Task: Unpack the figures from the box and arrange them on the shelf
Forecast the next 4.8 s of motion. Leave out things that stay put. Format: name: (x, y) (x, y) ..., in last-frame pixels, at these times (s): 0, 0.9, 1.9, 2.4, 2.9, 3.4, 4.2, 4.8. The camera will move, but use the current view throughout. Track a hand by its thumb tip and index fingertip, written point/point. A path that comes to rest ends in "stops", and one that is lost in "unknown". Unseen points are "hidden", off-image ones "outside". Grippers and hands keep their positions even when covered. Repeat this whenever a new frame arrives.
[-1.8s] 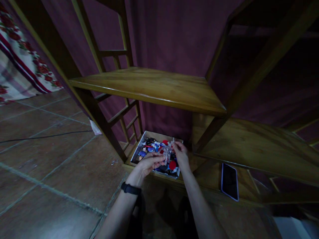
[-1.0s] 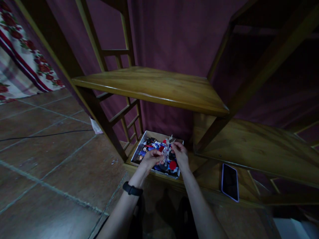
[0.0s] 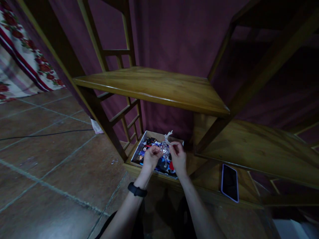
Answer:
clear glass deer figurine: (165, 147) (163, 147) (161, 144) (158, 142) (159, 142) (160, 153) (161, 196) (152, 223)
left hand: (165, 153)/(161, 153) (162, 150)/(158, 150) (160, 149)/(156, 150) (159, 148)/(154, 148) (156, 151)/(155, 148) (152, 171)/(155, 160) outside/(151, 222) outside
right hand: (171, 146)/(171, 145) (170, 148)/(168, 146) (170, 148)/(172, 138) (165, 151)/(164, 146) (165, 154)/(162, 152) (162, 165)/(159, 162) (161, 212)/(160, 198) outside

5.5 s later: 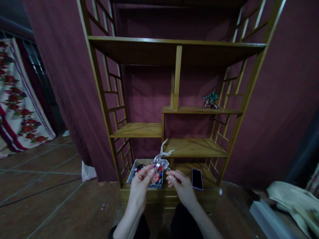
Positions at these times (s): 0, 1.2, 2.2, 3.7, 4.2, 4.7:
clear glass deer figurine: (161, 161) (207, 101) (190, 98) stops
left hand: (155, 171)/(154, 166) (202, 102)/(199, 104) (187, 100)/(186, 100) (188, 101)/(186, 100) unknown
right hand: (171, 177)/(166, 174) (214, 112)/(211, 112) (194, 104)/(194, 106) (194, 105)/(193, 106) (197, 105)/(195, 105) (222, 106)/(221, 104)

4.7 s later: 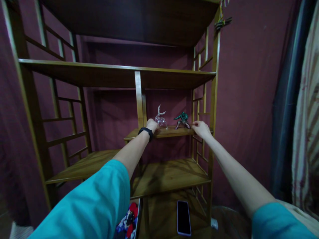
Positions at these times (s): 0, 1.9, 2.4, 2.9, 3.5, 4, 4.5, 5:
left hand: (160, 126)/(157, 123) (156, 234)/(171, 221) outside (102, 217)/(102, 215) (97, 215)/(98, 213) (98, 214)/(99, 214) (102, 218)/(103, 218) outside
right hand: (193, 127)/(192, 124) (198, 185)/(193, 180) outside (124, 220)/(120, 223) (128, 218)/(126, 219) (132, 212)/(130, 212) (128, 222)/(124, 222) outside/(119, 236)

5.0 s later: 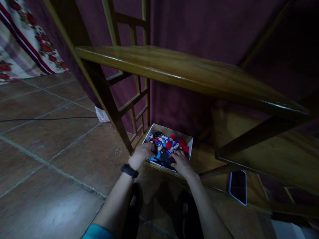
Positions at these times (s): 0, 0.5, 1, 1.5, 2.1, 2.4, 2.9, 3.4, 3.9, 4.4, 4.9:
left hand: (153, 156)/(154, 151) (154, 151)/(155, 153) (153, 147)/(154, 147) (154, 146)/(154, 146) (156, 148)/(159, 145) (172, 159)/(177, 152) (169, 154)/(173, 148) (165, 151)/(167, 143) (166, 152)/(169, 144) (167, 154)/(171, 145) (172, 151)/(176, 149)
right hand: (173, 164)/(169, 158) (175, 155)/(174, 152) (178, 149)/(177, 149) (186, 148)/(183, 146) (184, 158)/(180, 160) (183, 159)/(178, 158) (180, 160)/(176, 157) (175, 162)/(174, 158) (172, 164)/(171, 161) (178, 155)/(179, 152) (182, 149)/(183, 145)

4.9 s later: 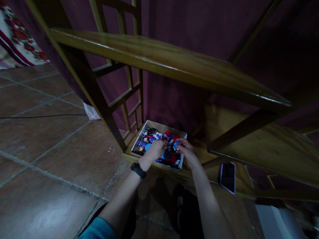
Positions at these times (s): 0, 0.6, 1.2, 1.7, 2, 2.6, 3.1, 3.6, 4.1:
small blue character figure: (176, 145) (169, 143) (170, 144) (175, 141) (174, 141) (174, 141) (173, 139) stops
round blue figure base: (148, 147) (148, 147) (148, 147) (148, 147) (151, 145) (158, 142) (164, 140) (166, 141) (166, 141)
left hand: (167, 148)/(170, 146) (170, 144)/(169, 143) (168, 142)/(168, 143) (148, 144)/(150, 142) (149, 150)/(152, 145) (153, 149)/(154, 142) (163, 143)/(164, 136) (165, 143)/(166, 137) (167, 144)/(166, 139)
right hand: (176, 145)/(177, 141) (173, 143)/(171, 141) (169, 147)/(168, 142) (175, 142)/(174, 141) (174, 141)/(173, 141) (174, 142)/(174, 141) (175, 140)/(174, 137) stops

